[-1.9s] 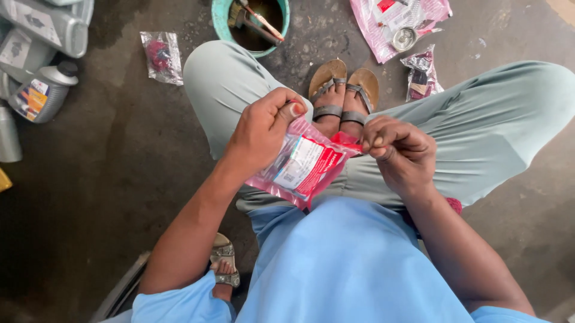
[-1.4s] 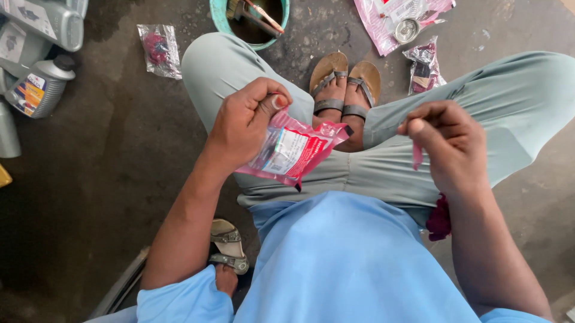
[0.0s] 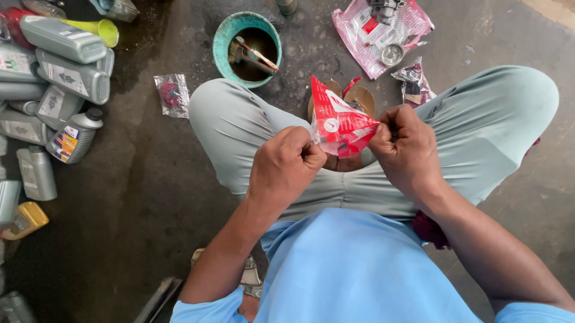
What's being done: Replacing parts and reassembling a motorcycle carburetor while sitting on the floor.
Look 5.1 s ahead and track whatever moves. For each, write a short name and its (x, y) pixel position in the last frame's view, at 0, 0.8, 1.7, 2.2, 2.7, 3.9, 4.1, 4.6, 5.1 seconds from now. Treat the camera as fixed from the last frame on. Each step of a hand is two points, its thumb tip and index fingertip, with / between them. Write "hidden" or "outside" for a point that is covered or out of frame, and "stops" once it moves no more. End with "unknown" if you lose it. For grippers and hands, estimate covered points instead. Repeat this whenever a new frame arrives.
small pink and red plastic parts pouch: (341, 124) (332, 109) (289, 115) (310, 57) (317, 77) (340, 37) stops
clear blue plastic clamshell case: hidden (342, 116) (379, 129) (519, 79) (442, 33) (396, 66) (394, 74) (391, 89) (390, 92)
left hand: (315, 144)/(302, 149) (331, 128)/(316, 133) (244, 113)/(258, 120) (274, 55)/(286, 60) (300, 74)/(299, 81) (323, 48)/(408, 35) (329, 45)/(407, 37) (342, 66)/(395, 61) (339, 74)/(395, 69)
right hand: (377, 127)/(383, 126) (359, 129)/(369, 125) (411, 128)/(393, 126) (560, 86)/(533, 95) (480, 24)/(455, 29) (418, 98)/(419, 81) (410, 114)/(409, 96) (396, 108)/(412, 73) (397, 106)/(415, 75)

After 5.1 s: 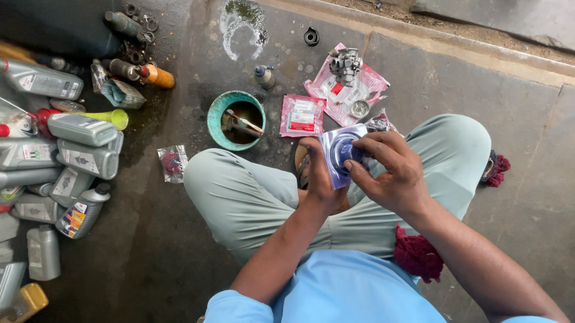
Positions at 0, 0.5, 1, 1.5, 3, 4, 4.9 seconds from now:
clear blue plastic clamshell case: (344, 154) (349, 156) (365, 147) (348, 157) (351, 159) (340, 147) (344, 145)
left hand: (303, 143)/(349, 134) (323, 142)/(357, 139) (307, 138)/(344, 131) (316, 145)/(354, 132) (335, 179)/(345, 129) (333, 165)/(333, 136) (338, 166)/(354, 157)
right hand: (349, 166)/(356, 143) (353, 166)/(362, 146) (377, 154)/(367, 134) (347, 184)/(365, 142) (343, 191)/(357, 138) (340, 172)/(342, 146) (348, 165)/(359, 159)

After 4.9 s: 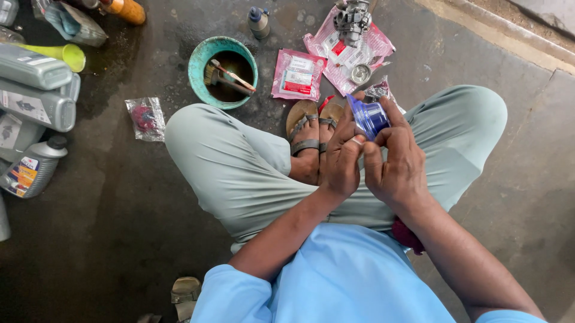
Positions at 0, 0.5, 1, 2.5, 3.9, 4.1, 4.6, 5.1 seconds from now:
clear blue plastic clamshell case: (367, 117) (371, 119) (382, 121) (381, 132) (364, 138) stops
black carburetor diaphragm slide with shiny rim: hidden hidden (376, 124) (371, 146) (361, 140) (361, 139) (363, 140) (368, 140)
left hand: (356, 140)/(375, 131) (363, 139)/(380, 134) (359, 137)/(375, 112) (340, 129)/(383, 111) (340, 134)/(358, 109) (341, 135)/(359, 110) (341, 133)/(356, 106) (343, 129)/(356, 108)
right hand: (370, 140)/(384, 134) (369, 138)/(386, 142) (390, 130)/(405, 131) (416, 105)/(421, 91) (365, 172)/(366, 147) (366, 172)/(364, 149) (365, 168)/(366, 149) (370, 164)/(374, 150)

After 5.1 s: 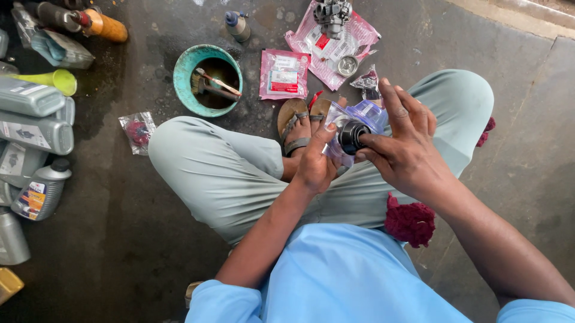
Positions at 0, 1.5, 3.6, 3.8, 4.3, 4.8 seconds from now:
clear blue plastic clamshell case: (352, 130) (283, 64) (272, 59) (273, 62) (311, 62) (335, 70)
black carburetor diaphragm slide with shiny rim: (353, 137) (462, 27) (360, 34) stops
worn black carburetor diaphragm slide: hidden outside outside outside (319, 70) (333, 94)
left hand: (330, 125)/(343, 101) (256, 54)/(283, 46) (254, 55)/(261, 52) (256, 56)/(262, 50) (278, 70)/(314, 52) (292, 83)/(326, 62)
right hand: (359, 159)/(362, 145) (456, 63)/(469, 43) (292, 4)/(296, 4) outside (320, 101)/(310, 60) (341, 99)/(332, 71)

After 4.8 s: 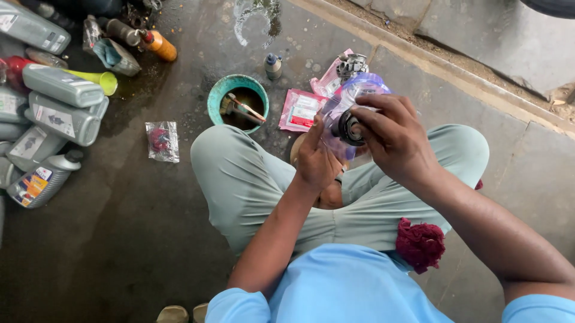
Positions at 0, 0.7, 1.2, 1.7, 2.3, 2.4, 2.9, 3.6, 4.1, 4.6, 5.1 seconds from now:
small pink and red plastic parts pouch: (302, 110) (302, 110) (302, 110) (302, 110) (302, 110) (302, 110) (302, 110) (301, 119) (342, 115) (333, 153) (310, 158)
clear blue plastic clamshell case: (352, 112) (364, 115) (367, 117) (354, 131) (371, 132) (374, 133) (370, 101) (373, 105) (360, 136) (365, 121) (344, 148)
left hand: (315, 117)/(345, 104) (331, 125)/(352, 113) (328, 125)/(358, 119) (309, 121)/(355, 104) (347, 128)/(370, 127) (352, 127)/(361, 114) (355, 109)/(355, 108) (311, 120)/(307, 108) (342, 124)/(348, 108) (328, 144)/(335, 115) (308, 147)/(313, 119)
right hand: (356, 134)/(352, 110) (359, 157)/(360, 120) (362, 163)/(350, 125) (381, 139)/(390, 108) (377, 143)/(374, 107) (384, 139)/(379, 109) (372, 112)/(371, 82) (376, 101)/(375, 86) (365, 130)/(344, 120) (356, 130)/(369, 107) (339, 158)/(342, 130)

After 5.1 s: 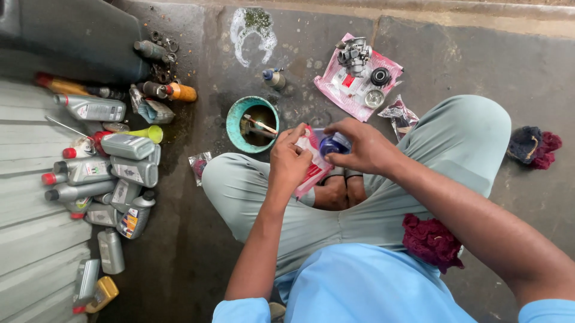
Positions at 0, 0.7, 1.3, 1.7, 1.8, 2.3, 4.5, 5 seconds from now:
small pink and red plastic parts pouch: (311, 161) (315, 157) (315, 179) (316, 186) (317, 189) (312, 178) hidden hidden
clear blue plastic clamshell case: (333, 146) (332, 153) (325, 164) (322, 170) (320, 181) (314, 167) hidden hidden
left hand: (305, 152)/(303, 124) (303, 161)/(300, 152) (303, 168)/(303, 149) (307, 175)/(309, 156) (304, 175)/(306, 158) (305, 173)/(295, 155) (398, 158)/(389, 169) (337, 123)/(342, 115)
right hand: (329, 157)/(328, 129) (327, 151)/(327, 136) (321, 175)/(318, 150) (321, 182)/(314, 163) (321, 187)/(312, 169) (318, 177)/(318, 153) (539, 171)/(534, 168) (496, 118)/(500, 112)

